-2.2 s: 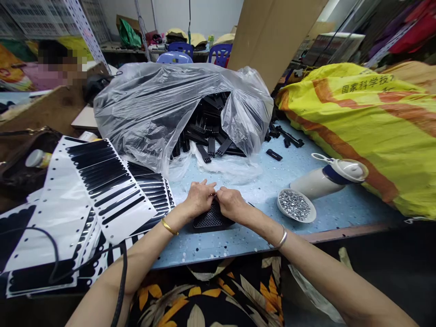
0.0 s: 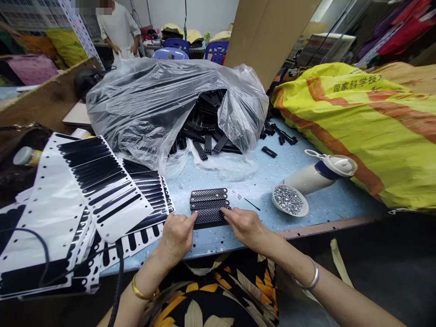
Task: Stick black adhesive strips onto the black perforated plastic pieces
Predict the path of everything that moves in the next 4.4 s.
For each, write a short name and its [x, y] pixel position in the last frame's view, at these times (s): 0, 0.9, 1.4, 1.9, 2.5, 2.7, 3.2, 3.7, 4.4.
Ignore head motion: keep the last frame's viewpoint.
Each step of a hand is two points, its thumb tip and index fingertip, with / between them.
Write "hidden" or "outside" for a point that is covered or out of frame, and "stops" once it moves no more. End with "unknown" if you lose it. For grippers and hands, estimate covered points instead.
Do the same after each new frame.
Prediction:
left hand: [190, 220]/[197, 214] [189, 221]/[198, 213] [189, 221]/[198, 213] [188, 221]/[198, 213] [177, 225]/[195, 213] [174, 221]/[194, 213] [180, 221]/[190, 215] [187, 225]/[190, 221] [187, 224]/[191, 224]
right hand: [228, 216]/[221, 210] [228, 220]/[220, 209] [243, 221]/[228, 209] [247, 225]/[226, 208] [244, 220]/[226, 208] [244, 219]/[226, 209] [221, 195]/[220, 198] unknown

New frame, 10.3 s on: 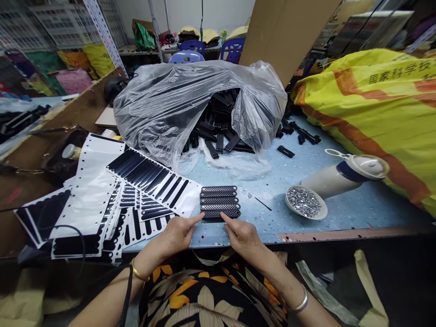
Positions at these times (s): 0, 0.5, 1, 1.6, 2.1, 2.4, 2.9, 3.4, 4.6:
left hand: [192, 226]/[204, 213] [189, 221]/[205, 215] [200, 219]/[198, 215] [202, 218]/[201, 213] stops
right hand: [228, 224]/[219, 213] [229, 223]/[219, 213] [246, 221]/[238, 218] [306, 208]/[303, 211] [296, 207]/[289, 210] [250, 219]/[245, 221] [238, 216]/[233, 214] [248, 227]/[232, 214] [250, 219]/[237, 209]

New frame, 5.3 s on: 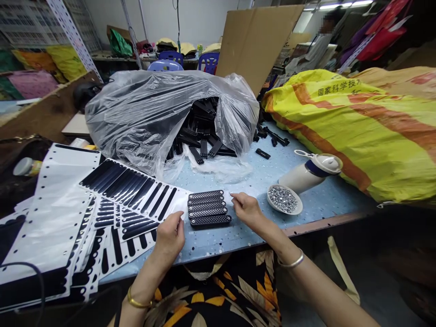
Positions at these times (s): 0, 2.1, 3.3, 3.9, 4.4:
white sheet of black adhesive strips: [133, 193] [117, 216] [113, 228] [119, 215] [133, 225]
black adhesive strip: hidden hidden [141, 248] [177, 236] [204, 244]
left hand: [180, 219]/[186, 212] [122, 258]/[117, 242] [134, 260]/[138, 264] [103, 242]/[106, 241] [114, 253]/[118, 242]
right hand: [234, 200]/[226, 196] [161, 238]/[147, 240] [133, 256]/[141, 257] [191, 240]/[191, 238] [228, 252]/[224, 244]

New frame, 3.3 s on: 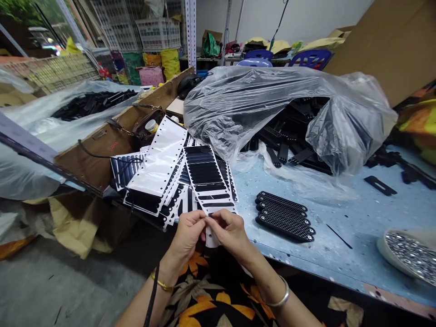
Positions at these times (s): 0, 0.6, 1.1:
white sheet of black adhesive strips: [208, 186] [204, 180] [222, 192]
black adhesive strip: [213, 215] [254, 222] [285, 245]
left hand: [211, 220]/[212, 225] [186, 195]/[185, 196] [199, 206]/[200, 200]
right hand: [207, 218]/[210, 222] [273, 232]/[269, 231] [323, 270]/[314, 258]

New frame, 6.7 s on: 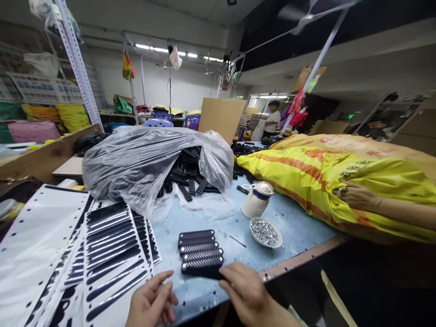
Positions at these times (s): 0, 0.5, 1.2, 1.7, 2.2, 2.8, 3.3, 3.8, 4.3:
black perforated plastic piece: [202, 265] [202, 265] [201, 271] [199, 270] stops
black adhesive strip: [206, 272] [221, 255] [207, 269] [199, 270] stops
left hand: [173, 273]/[174, 269] [176, 278]/[175, 269] [183, 281]/[184, 268] [183, 279]/[186, 270] [184, 279]/[185, 270] [182, 271]/[186, 273] [183, 270]/[185, 272] [184, 268]/[186, 270] [186, 279]/[188, 272]
right hand: [224, 275]/[216, 276] [227, 258]/[224, 256] [221, 267]/[216, 268] [213, 268]/[207, 268] [212, 269]/[207, 272] stops

